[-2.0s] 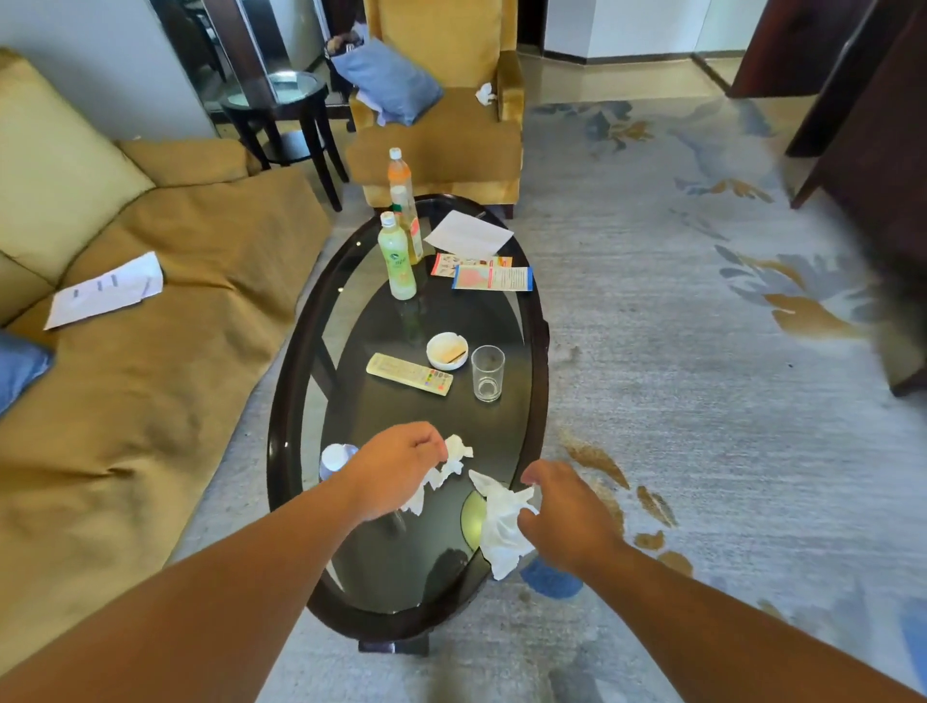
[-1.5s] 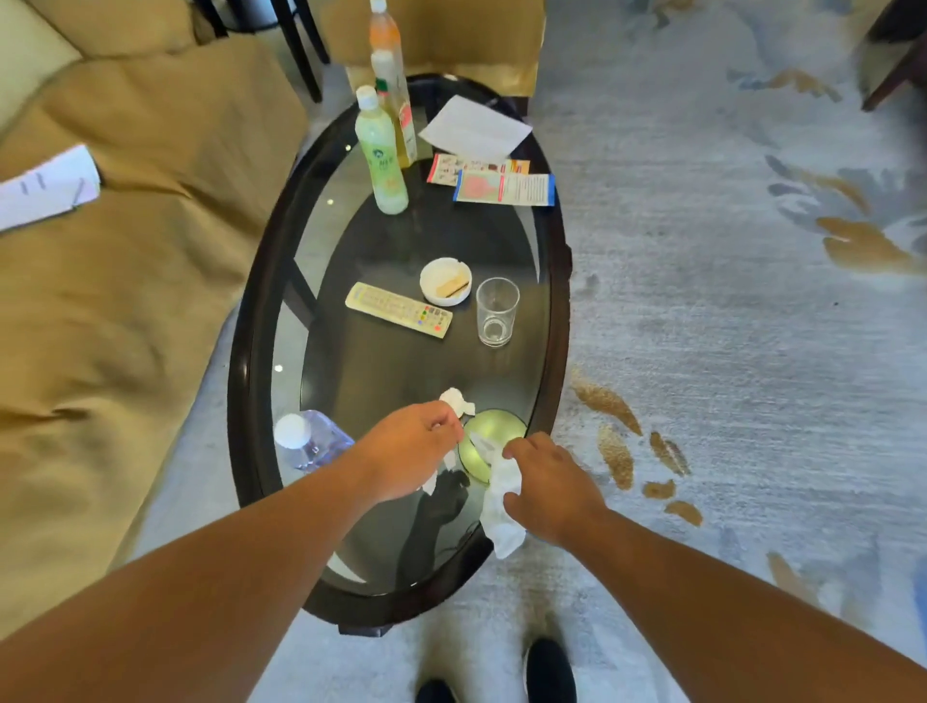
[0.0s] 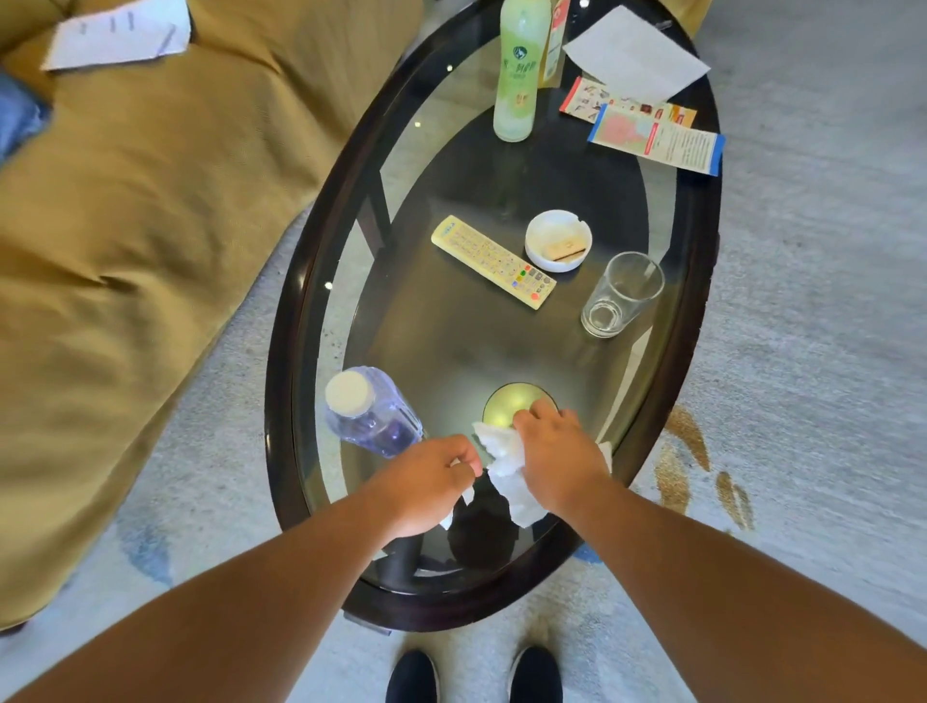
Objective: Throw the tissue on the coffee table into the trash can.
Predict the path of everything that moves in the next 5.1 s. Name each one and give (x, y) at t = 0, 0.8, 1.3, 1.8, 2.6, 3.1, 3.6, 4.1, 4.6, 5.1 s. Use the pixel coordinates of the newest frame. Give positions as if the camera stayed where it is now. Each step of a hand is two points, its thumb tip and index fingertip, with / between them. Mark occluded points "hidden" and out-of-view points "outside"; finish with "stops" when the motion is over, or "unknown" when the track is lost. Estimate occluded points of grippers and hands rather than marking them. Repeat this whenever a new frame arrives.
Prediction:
small crumpled white tissue: (463, 496) (559, 403) outside hidden hidden hidden hidden hidden hidden outside
large white tissue: (510, 471) (697, 471) hidden hidden hidden hidden hidden hidden hidden outside
left hand: (466, 465)/(482, 475) (598, 358)/(614, 407) unknown
right hand: (533, 452)/(517, 421) (710, 388)/(741, 400) unknown

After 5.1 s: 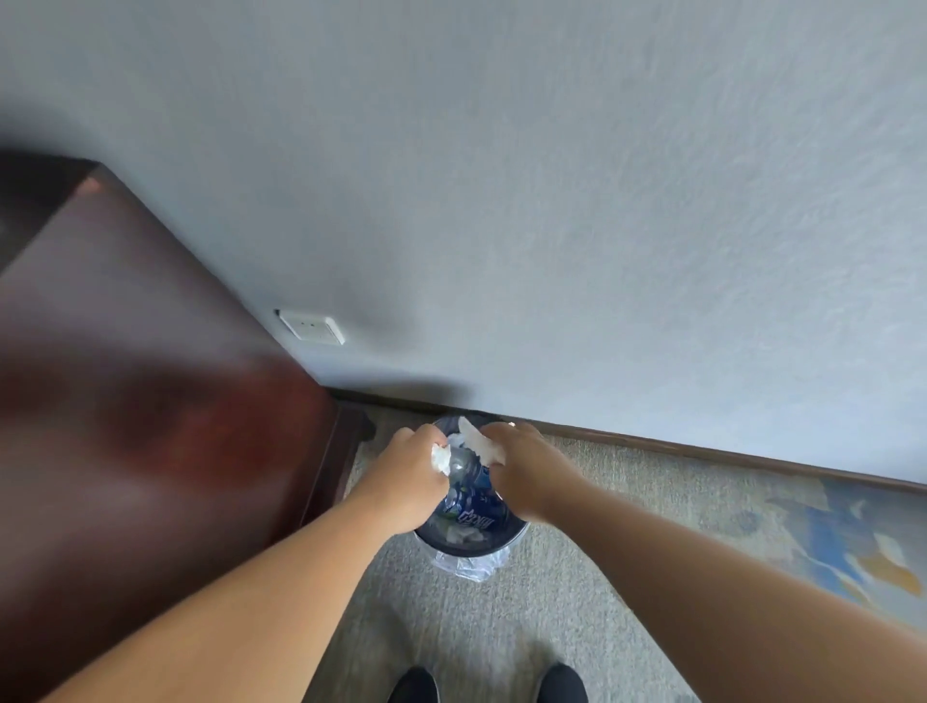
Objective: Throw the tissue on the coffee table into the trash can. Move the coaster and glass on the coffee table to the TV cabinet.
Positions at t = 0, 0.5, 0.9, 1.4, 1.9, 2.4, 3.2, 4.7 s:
small crumpled white tissue: (440, 458) (438, 493) (438, 493) (438, 493) hidden hidden hidden hidden
large white tissue: (482, 444) (497, 508) (497, 508) (497, 508) hidden hidden hidden hidden
left hand: (433, 470)/(446, 440) (437, 409)/(424, 364) (411, 114)/(367, 11) unknown
right hand: (496, 460)/(478, 423) (507, 428)/(500, 371) (630, 56)/outside unknown

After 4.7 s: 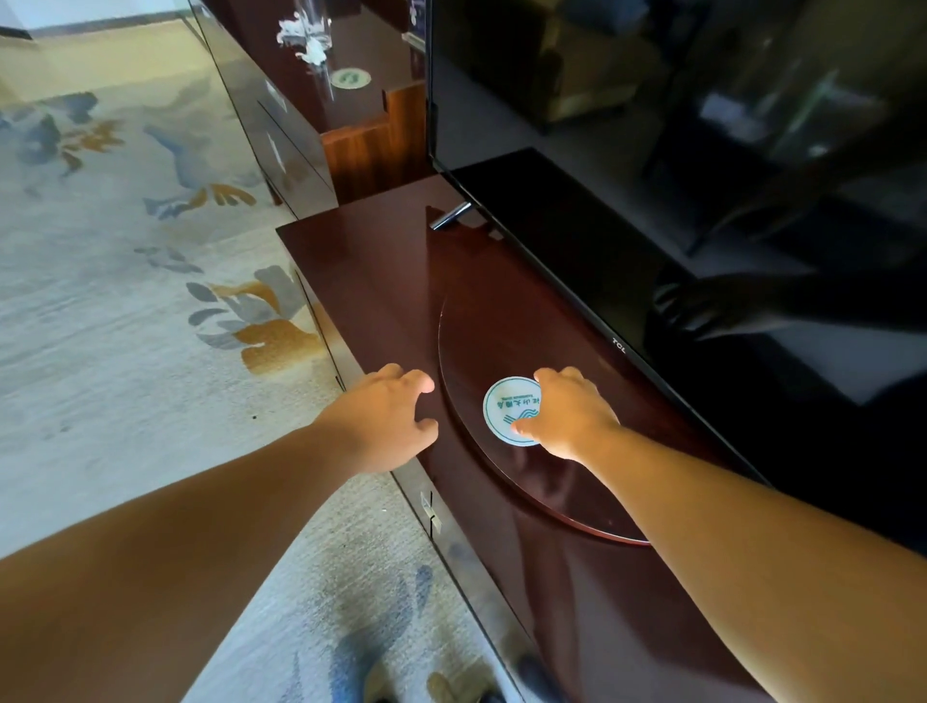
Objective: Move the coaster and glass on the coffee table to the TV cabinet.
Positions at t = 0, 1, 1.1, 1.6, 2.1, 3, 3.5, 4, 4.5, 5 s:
round white coaster with green logo: (517, 410) (470, 339) (431, 323) outside hidden hidden hidden outside outside outside
left hand: (432, 413)/(431, 378) (371, 346)/(362, 295) (317, 330)/(308, 277) unknown
right hand: (516, 422)/(539, 382) (482, 305)/(480, 313) (442, 287)/(439, 293) outside unknown

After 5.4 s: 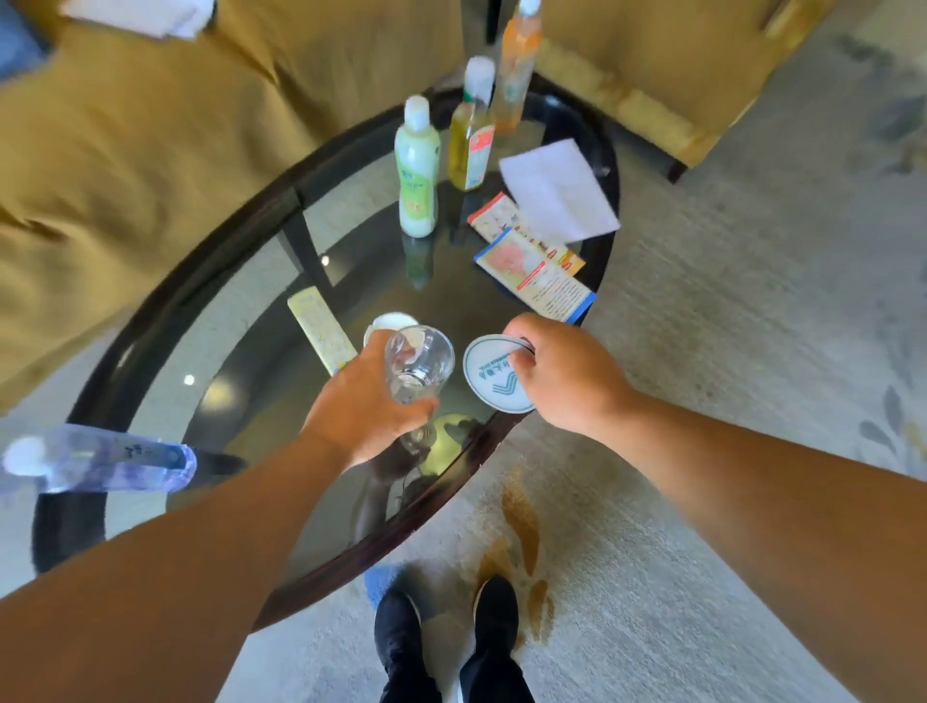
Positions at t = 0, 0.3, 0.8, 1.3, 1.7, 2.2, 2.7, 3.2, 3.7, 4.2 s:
round white coaster with green logo: (501, 374) (698, 280) hidden hidden hidden hidden hidden hidden hidden hidden
clear drinking glass: (419, 365) (566, 217) hidden hidden hidden hidden hidden hidden hidden hidden
left hand: (438, 406)/(412, 352) (597, 301)/(569, 190) unknown
right hand: (513, 346)/(511, 350) (742, 230)/(718, 231) unknown

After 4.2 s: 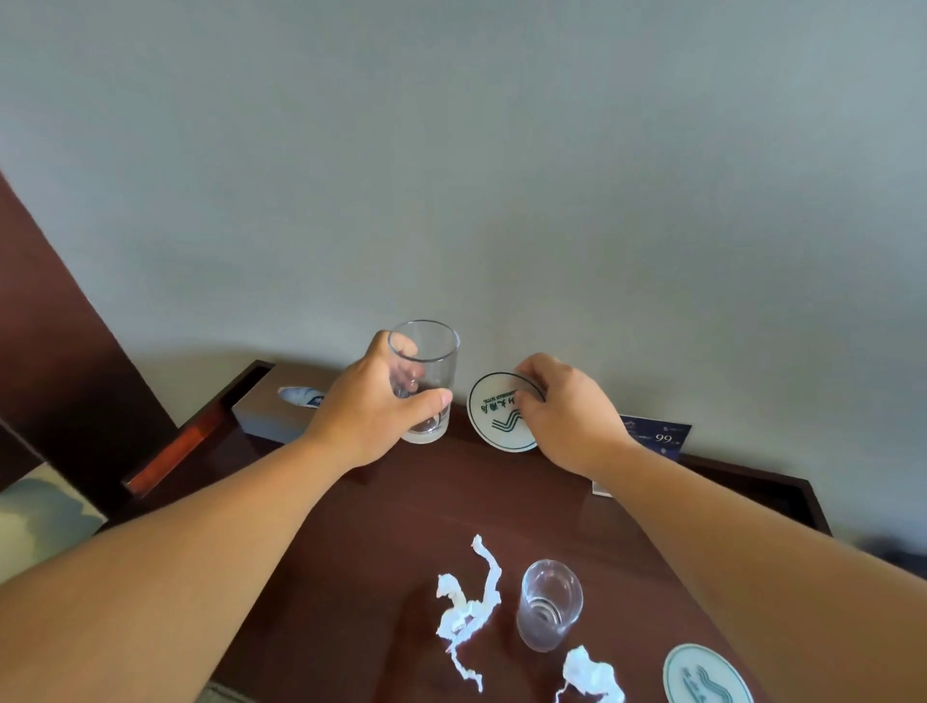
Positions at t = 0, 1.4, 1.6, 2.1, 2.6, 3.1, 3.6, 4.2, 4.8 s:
round white coaster with green logo: (507, 412) (487, 445) (471, 452) (459, 456) (444, 451) stops
clear drinking glass: (423, 381) (419, 401) (410, 408) (404, 412) (400, 420) (397, 418) (413, 411) (442, 413) (441, 414)
left hand: (450, 398)/(416, 358) (432, 411)/(422, 386) (421, 420)/(415, 397) (414, 424)/(407, 401) (410, 431)/(402, 407) (407, 429)/(400, 407) (423, 430)/(414, 402) (454, 433)/(447, 395) (453, 440)/(444, 396)
right hand: (522, 388)/(513, 383) (502, 424)/(486, 415) (479, 432)/(456, 430) (448, 473)/(475, 439) (425, 469)/(453, 434) (434, 464)/(450, 436) (446, 460)/(460, 433) (465, 461)/(477, 437) (474, 456)/(484, 433)

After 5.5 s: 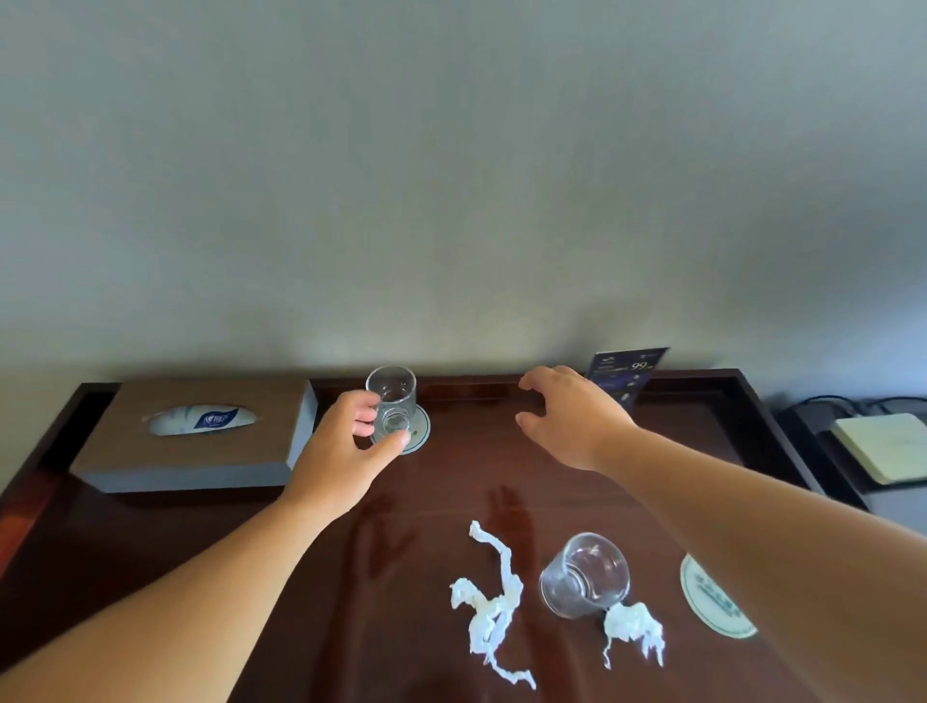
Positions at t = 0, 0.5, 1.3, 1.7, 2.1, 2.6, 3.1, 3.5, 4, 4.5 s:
round white coaster with green logo: (718, 596) (718, 596) (718, 596) (718, 596) (718, 596) (718, 596) (718, 596) (716, 589) (722, 565) (713, 572)
left hand: (407, 435)/(384, 401) (551, 450)/(523, 405) (635, 538)/(613, 484) (613, 604)/(573, 530) (617, 616)/(566, 533) (613, 571)/(585, 501) (620, 570)/(595, 501) (620, 571)/(597, 505) (616, 582)/(587, 511) (634, 630)/(593, 558)
right hand: (516, 409)/(519, 376) (707, 454)/(693, 408) (810, 567)/(794, 507) (763, 608)/(749, 565) (735, 606)/(725, 559) (735, 609)/(728, 561) (704, 607)/(726, 557) (706, 608)/(744, 564) (737, 540)/(721, 529) (719, 545)/(711, 538)

